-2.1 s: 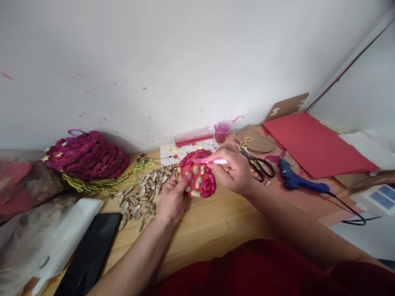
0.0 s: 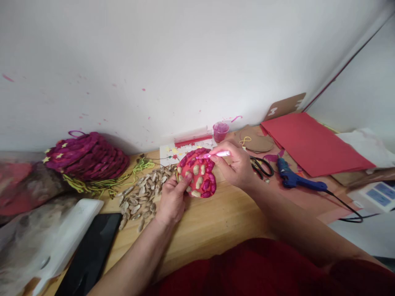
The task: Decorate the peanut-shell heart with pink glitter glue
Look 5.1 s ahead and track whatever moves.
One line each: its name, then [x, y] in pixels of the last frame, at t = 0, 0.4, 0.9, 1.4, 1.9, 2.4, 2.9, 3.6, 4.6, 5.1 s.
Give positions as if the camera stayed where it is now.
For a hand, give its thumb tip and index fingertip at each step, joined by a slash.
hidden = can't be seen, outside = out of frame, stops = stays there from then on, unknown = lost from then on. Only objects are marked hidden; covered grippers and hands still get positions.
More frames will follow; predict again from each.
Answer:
pink and white glue brush pen: [214, 155] [216, 156] [214, 157] [214, 158] [214, 155] [218, 154] [218, 154] [216, 154] [223, 124] [233, 119]
right hand: [212, 155]/[212, 156] [212, 155]/[212, 157] [212, 157]/[211, 158] [211, 158]/[210, 159] [213, 155]/[212, 156] [215, 154]/[214, 155] [217, 154]/[215, 153] [215, 155]/[215, 155] [217, 125]/[223, 128] [229, 116]/[230, 119]

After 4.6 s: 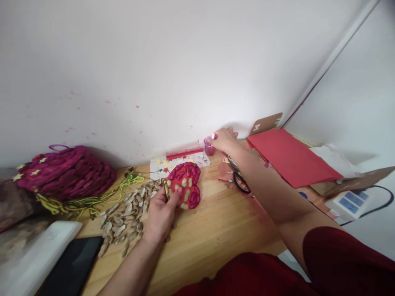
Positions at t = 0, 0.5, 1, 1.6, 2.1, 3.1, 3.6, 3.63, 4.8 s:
pink and white glue brush pen: [213, 138] [221, 134] [207, 172] [208, 169] [207, 169] [207, 172] [206, 171] [206, 170] [204, 175]
right hand: [208, 140]/[213, 142] [218, 132]/[218, 135] [204, 172]/[203, 171] [204, 171]/[203, 170] [205, 169]/[203, 170] [204, 171]/[202, 172] [204, 170]/[204, 171] [204, 170]/[204, 171] [202, 175]/[202, 175]

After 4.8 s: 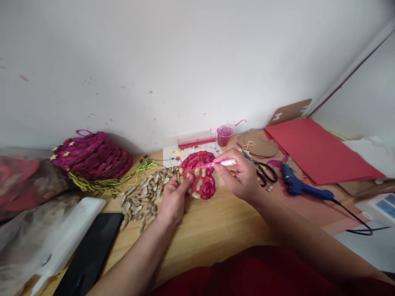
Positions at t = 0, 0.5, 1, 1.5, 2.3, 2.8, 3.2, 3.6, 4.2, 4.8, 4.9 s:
peanut-shell heart ornament: [198, 174] [197, 173] [194, 168] [190, 164] [195, 167] [203, 171] [203, 172] [206, 173] [202, 172] [204, 169] [204, 168]
pink and white glue brush pen: [218, 164] [216, 165] [225, 155] [221, 155] [229, 163] [230, 173] [229, 179] [229, 179] [228, 175] [231, 172] [231, 172]
left hand: [197, 175]/[193, 173] [198, 177]/[193, 172] [194, 174]/[189, 169] [190, 170]/[184, 166] [188, 169]/[186, 167] [193, 172]/[189, 169] [192, 173]/[189, 167] [191, 169]/[189, 170] [189, 170]/[187, 166] [188, 172]/[177, 162] [184, 169]/[179, 167]
right hand: [216, 164]/[215, 164] [212, 166]/[212, 167] [223, 151]/[225, 152] [223, 149]/[222, 154] [231, 152]/[224, 160] [232, 166]/[226, 169] [231, 170]/[225, 173] [230, 170]/[226, 173] [229, 166]/[224, 171] [229, 162]/[226, 167] [229, 162]/[226, 167]

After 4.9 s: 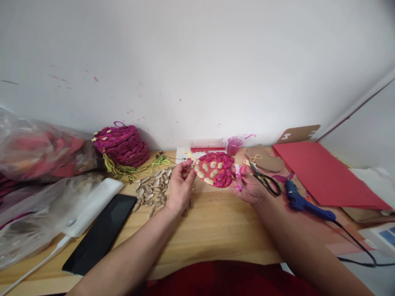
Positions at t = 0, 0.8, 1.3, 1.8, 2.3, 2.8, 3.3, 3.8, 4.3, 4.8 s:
peanut-shell heart ornament: [214, 169] [216, 175] [217, 174] [217, 174] [222, 177] [227, 178] [228, 178] [222, 169] [210, 160] [209, 160]
pink and white glue brush pen: [238, 177] [237, 177] [240, 175] [240, 173] [242, 167] [249, 162] [250, 161] [253, 159] [232, 186] [218, 198]
left hand: [197, 167]/[192, 165] [204, 168]/[198, 170] [206, 169]/[191, 170] [199, 167]/[192, 168] [206, 174]/[203, 174] [217, 189]/[210, 183] [221, 194]/[215, 188] [217, 185]/[210, 184] [209, 174]/[202, 173] [209, 173]/[204, 173]
right hand: [238, 167]/[234, 172] [240, 169]/[233, 173] [241, 166]/[235, 171] [242, 165]/[236, 169] [242, 158]/[241, 166] [246, 152]/[246, 161] [248, 151]/[247, 160] [251, 150]/[250, 159] [237, 177]/[228, 182] [222, 187]/[214, 191]

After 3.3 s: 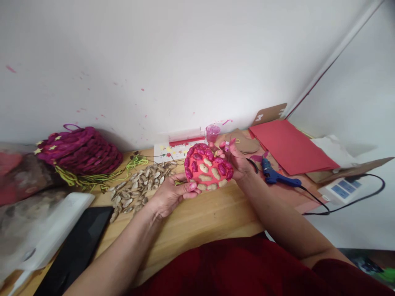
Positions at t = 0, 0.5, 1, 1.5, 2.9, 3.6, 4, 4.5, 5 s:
peanut-shell heart ornament: [207, 167] [199, 160] [185, 153] [184, 153] [180, 156] [180, 154] [182, 155] [189, 159] [190, 161]
pink and white glue brush pen: [226, 147] [229, 145] [210, 175] [196, 190] [216, 125] [214, 126] [220, 130] [204, 148] [204, 151]
left hand: [200, 185]/[196, 180] [195, 177]/[190, 176] [185, 167]/[180, 168] [184, 166]/[182, 167] [188, 169]/[186, 171] [188, 168]/[186, 170] [190, 169]/[189, 172] [193, 174]/[194, 174] [193, 175]/[191, 182]
right hand: [224, 138]/[224, 146] [227, 136]/[226, 144] [213, 165]/[206, 171] [198, 179]/[193, 184] [212, 124]/[216, 126] [211, 126]/[215, 130] [220, 124]/[218, 129] [203, 149]/[200, 148] [203, 150]/[200, 150]

